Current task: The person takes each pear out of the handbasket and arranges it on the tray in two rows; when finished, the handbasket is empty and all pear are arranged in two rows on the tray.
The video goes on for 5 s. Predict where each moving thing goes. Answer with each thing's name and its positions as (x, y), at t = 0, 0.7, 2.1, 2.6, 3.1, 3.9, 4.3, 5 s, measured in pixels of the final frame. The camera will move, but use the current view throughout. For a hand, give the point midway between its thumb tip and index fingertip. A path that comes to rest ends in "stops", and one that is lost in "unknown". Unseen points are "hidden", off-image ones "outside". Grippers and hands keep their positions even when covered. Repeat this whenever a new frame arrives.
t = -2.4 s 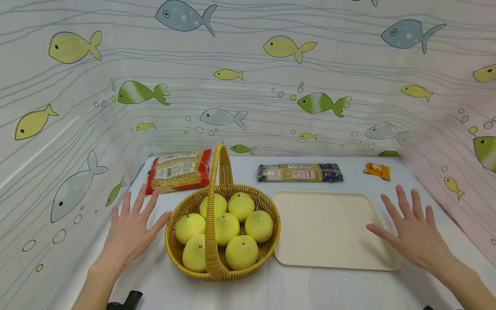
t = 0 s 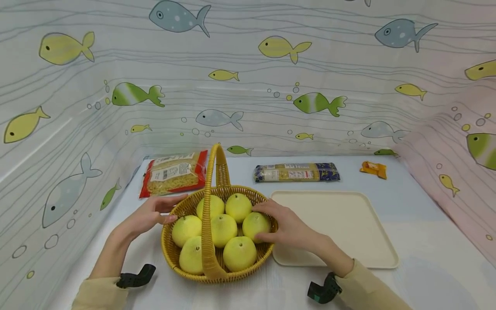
yellow-green pear: (256, 226) (255, 226) (256, 225) (256, 222) (257, 222) (266, 204) (274, 199) (282, 188)
right hand: (248, 225) (247, 226) (248, 226) (248, 222) (249, 223) (260, 202) (268, 198) (277, 187)

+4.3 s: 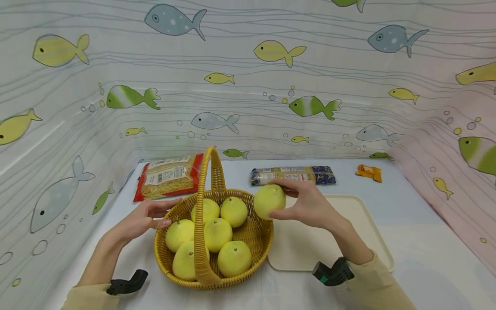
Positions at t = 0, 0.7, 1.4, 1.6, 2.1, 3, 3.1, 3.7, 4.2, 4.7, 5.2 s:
yellow-green pear: (269, 201) (278, 191) (280, 195) stops
right hand: (264, 201) (273, 189) (274, 192) (274, 195) (273, 195) (274, 194) (274, 194) (274, 194) (276, 192) (278, 188) (273, 183)

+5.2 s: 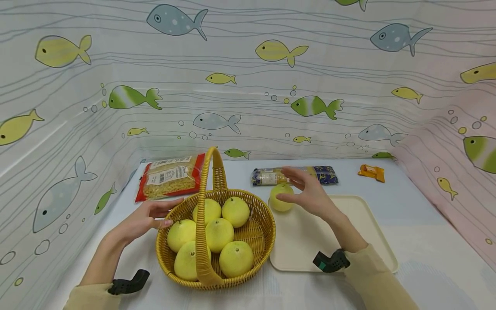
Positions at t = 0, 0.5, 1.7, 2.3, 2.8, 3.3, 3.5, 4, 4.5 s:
right hand: (275, 183) (260, 195) (233, 242) (230, 255) (229, 257) (228, 258) (228, 259) (229, 258) (229, 254)

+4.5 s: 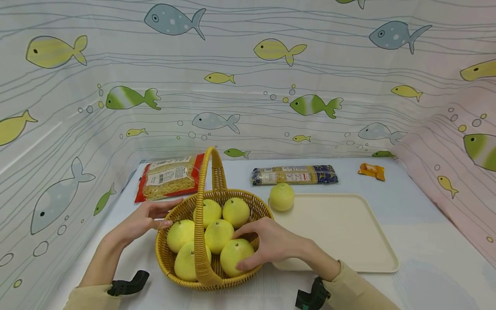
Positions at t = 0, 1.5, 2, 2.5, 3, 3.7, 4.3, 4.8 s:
yellow-green pear: (237, 257) (238, 254) (241, 249) (246, 240) (256, 225) (275, 205) (287, 194) (296, 187)
right hand: (229, 255) (231, 252) (233, 247) (238, 237) (248, 221) (270, 199) (282, 188) (292, 182)

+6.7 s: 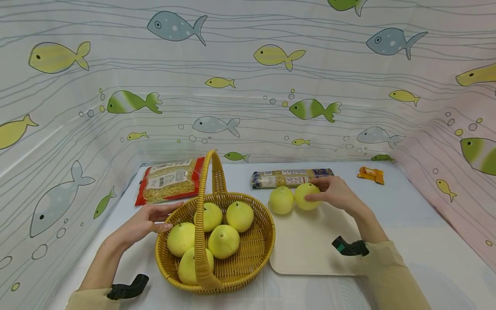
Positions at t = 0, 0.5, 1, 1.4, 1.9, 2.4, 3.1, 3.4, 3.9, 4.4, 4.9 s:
right hand: (303, 190) (302, 194) (303, 196) (303, 197) (303, 197) (303, 193) (303, 177) (300, 177) (289, 179) (270, 188) (245, 193)

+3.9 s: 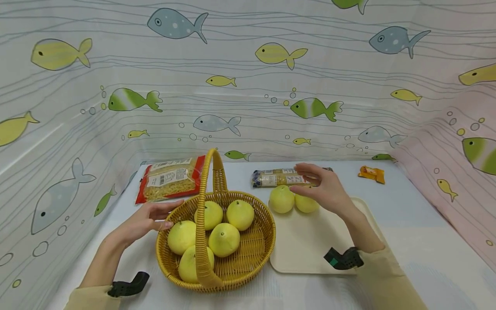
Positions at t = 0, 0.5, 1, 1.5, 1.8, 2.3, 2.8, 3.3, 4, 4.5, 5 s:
right hand: (289, 178) (270, 187) (246, 193) (239, 201) (235, 205) (233, 208) (233, 210) (232, 213) stops

